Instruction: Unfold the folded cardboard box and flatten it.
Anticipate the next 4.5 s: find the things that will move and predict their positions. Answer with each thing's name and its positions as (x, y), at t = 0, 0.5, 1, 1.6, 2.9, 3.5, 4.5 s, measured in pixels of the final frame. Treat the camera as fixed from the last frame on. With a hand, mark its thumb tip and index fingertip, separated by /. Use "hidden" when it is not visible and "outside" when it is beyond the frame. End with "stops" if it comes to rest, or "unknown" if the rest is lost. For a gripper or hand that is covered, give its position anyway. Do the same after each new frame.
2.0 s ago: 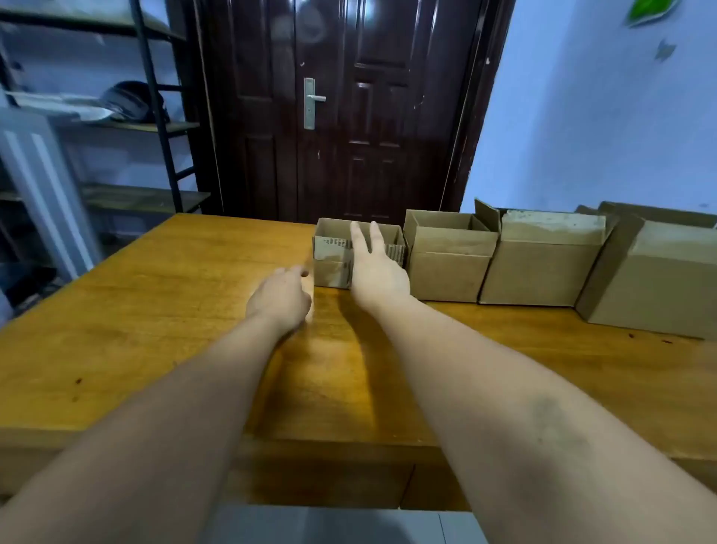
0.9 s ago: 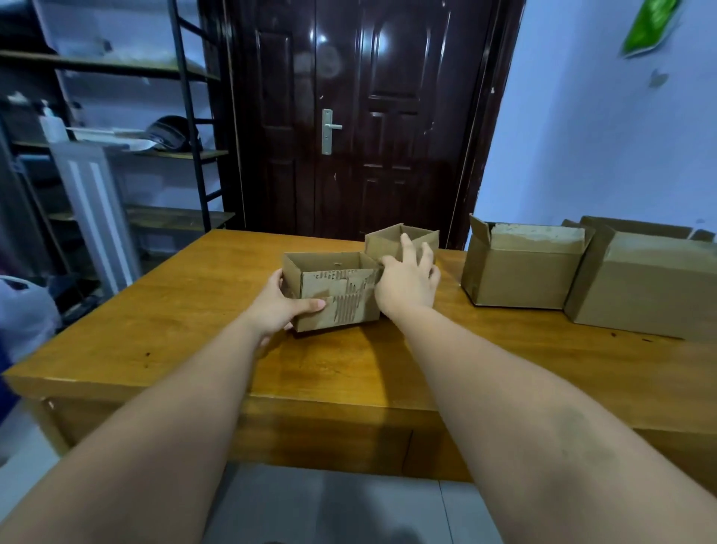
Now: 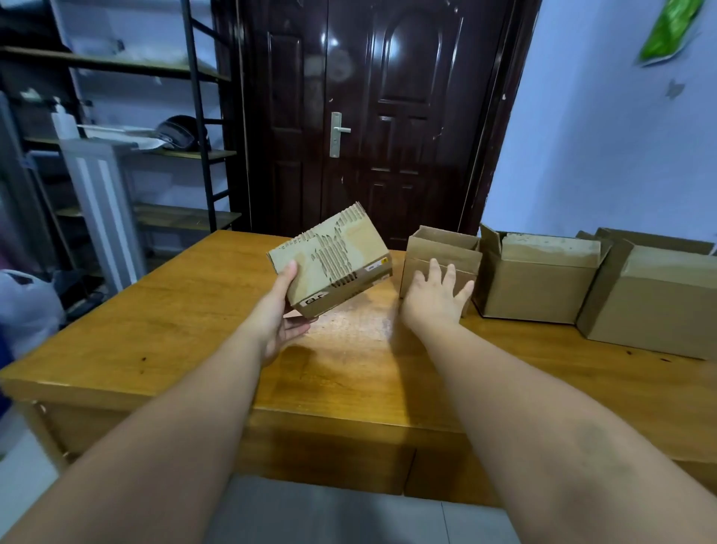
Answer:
small torn cardboard box with white labels: (332, 260) (349, 255) (372, 257) (380, 246) (358, 308) (371, 347) (371, 353)
crumpled piece of transparent tape: (345, 290) (359, 282) (383, 280) (398, 243) (373, 268) (376, 311) (376, 323)
left hand: (298, 264)/(311, 287) (309, 258)/(329, 278) (332, 260)/(353, 280) (355, 282)/(373, 308) (281, 289)/(340, 295) (320, 333)/(325, 345) (338, 293)/(331, 310)
right hand: (419, 296)/(420, 264) (423, 282)/(434, 230) (435, 264)/(443, 242) (406, 229)/(388, 242) (401, 287)/(401, 323) (408, 312)/(423, 343) (396, 312)/(410, 338)

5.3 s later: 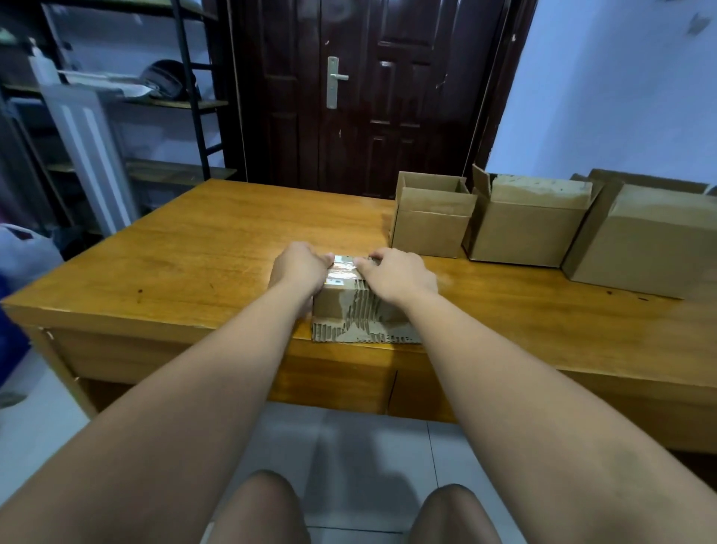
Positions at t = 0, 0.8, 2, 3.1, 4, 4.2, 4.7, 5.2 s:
small torn cardboard box with white labels: (358, 298) (357, 299) (369, 296) (378, 293) (378, 293) (377, 293) (378, 295) (374, 299)
crumpled piece of transparent tape: (347, 268) (355, 271) (378, 262) (463, 275) (477, 271) (467, 263) (441, 242) (429, 237)
left hand: (332, 252)/(323, 266) (345, 250)/(340, 261) (344, 230)/(340, 228) (393, 262)/(375, 259) (393, 261)/(374, 258) (392, 260)/(374, 257) (394, 259)/(374, 256) (380, 263)/(375, 255)
right hand: (356, 253)/(370, 252) (363, 255)/(369, 260) (390, 247)/(376, 263) (470, 271)/(465, 273) (476, 281)/(477, 264) (467, 270)/(463, 279) (426, 237)/(436, 211) (363, 193)/(365, 220)

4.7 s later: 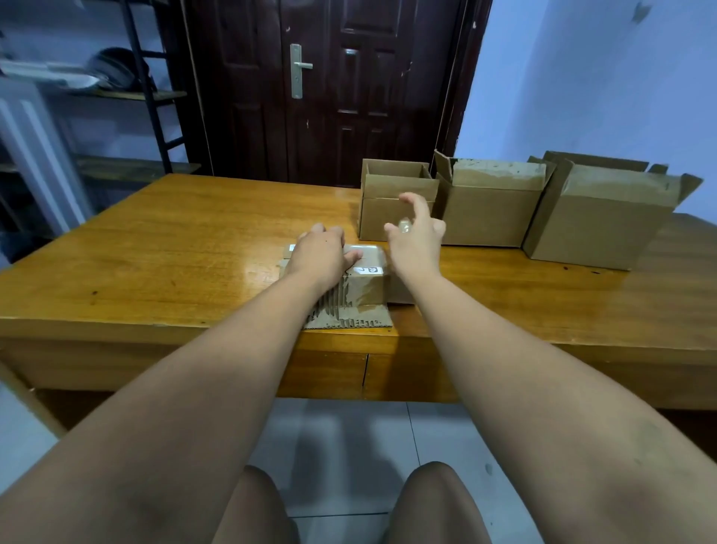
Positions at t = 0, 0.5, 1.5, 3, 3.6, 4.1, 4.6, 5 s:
small torn cardboard box with white labels: (345, 282) (342, 286) (337, 287) (331, 286) stops
crumpled piece of transparent tape: (404, 227) (392, 222) (368, 212) (329, 220) (298, 212) (273, 206) (205, 227) (152, 243)
left hand: (359, 246)/(340, 243) (347, 250)/(341, 242) (339, 241)/(336, 230) (341, 224)/(339, 215) (325, 209)/(322, 222) (268, 197)/(277, 213) (175, 256)/(175, 248) (281, 221)/(283, 225)
right hand: (389, 221)/(398, 196) (324, 180)/(327, 207) (353, 211)/(366, 207) (332, 198)/(328, 222) (346, 202)/(336, 225) (304, 239)/(300, 243) (302, 239)/(301, 242) (309, 235)/(306, 240)

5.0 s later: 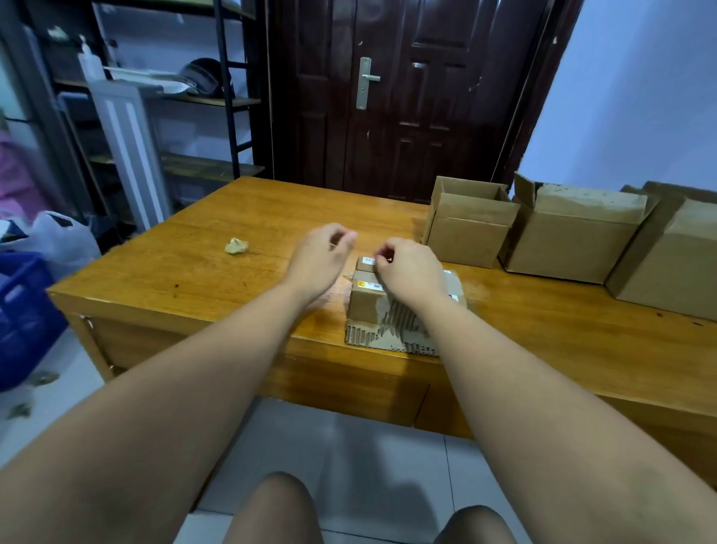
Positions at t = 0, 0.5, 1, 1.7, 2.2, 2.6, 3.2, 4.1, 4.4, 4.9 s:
small torn cardboard box with white labels: (395, 306) (405, 304) (434, 289) (426, 302) (429, 302) (430, 302) (427, 276) (354, 276) (339, 259) (339, 259)
left hand: (355, 235)/(355, 238) (385, 259)/(366, 241) (412, 274)/(395, 220) (436, 307)/(398, 301) (408, 299)/(393, 274) (410, 296)/(392, 267) (404, 268)/(408, 269) (379, 279)/(361, 265) (363, 268)/(356, 259) (377, 272)/(361, 255)
right hand: (380, 251)/(376, 255) (475, 261)/(481, 257) (514, 240)/(479, 258) (454, 270)/(454, 279) (454, 280)/(461, 282) (459, 271)/(468, 273) (496, 220)/(493, 249) (420, 268)/(427, 275) (430, 261)/(437, 238) (459, 226)/(465, 187)

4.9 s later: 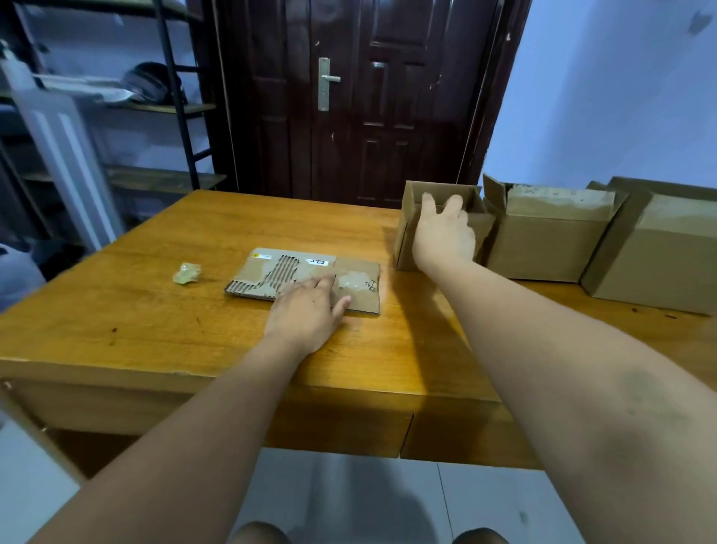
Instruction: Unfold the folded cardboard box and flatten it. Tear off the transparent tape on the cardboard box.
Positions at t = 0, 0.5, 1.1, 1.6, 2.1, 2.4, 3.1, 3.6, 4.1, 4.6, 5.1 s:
plain brown cardboard box with clear tape: (440, 227) (412, 220) (444, 245) (464, 332) (472, 315) (433, 305) (452, 310) (438, 326) (433, 327) stops
left hand: (347, 292)/(330, 273) (344, 295)/(332, 267) (350, 229)/(384, 253) (364, 249)/(399, 286) (382, 283)/(397, 278) (343, 309)/(363, 289) (363, 304)/(393, 310) (350, 316)/(333, 301) (425, 267)/(379, 275) (424, 270)/(372, 280) (420, 265)/(368, 277)
right hand: (431, 235)/(434, 193) (416, 223)/(425, 216) (491, 186)/(458, 209) (442, 287)/(453, 297) (492, 272)/(466, 291) (486, 272)/(466, 294) (476, 297)/(473, 323) (490, 320)/(485, 309) (479, 305)/(482, 296) (434, 264)/(435, 266) (440, 258)/(436, 275)

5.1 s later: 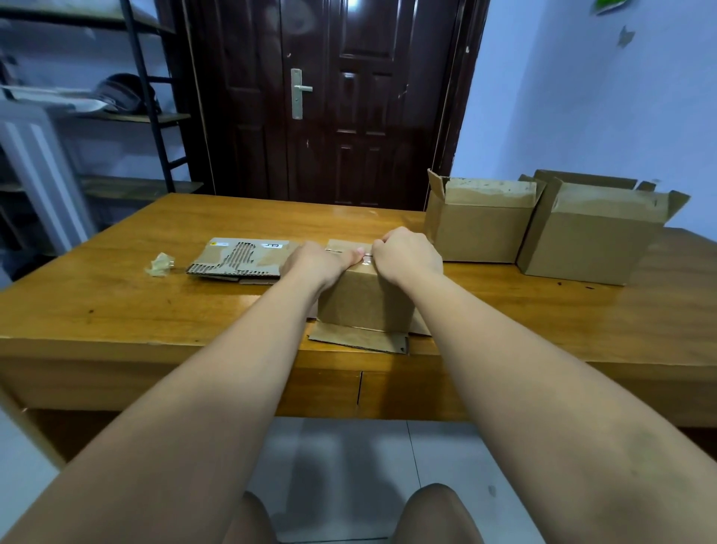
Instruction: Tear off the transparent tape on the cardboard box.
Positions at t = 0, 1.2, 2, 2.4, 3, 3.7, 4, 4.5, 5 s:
left hand: (363, 244)/(322, 259) (362, 240)/(334, 259) (354, 244)/(322, 256) (355, 242)/(333, 261) (354, 244)/(332, 259) (324, 232)/(332, 265) (314, 263)/(324, 260) (318, 261)/(331, 263) (306, 259)/(320, 268)

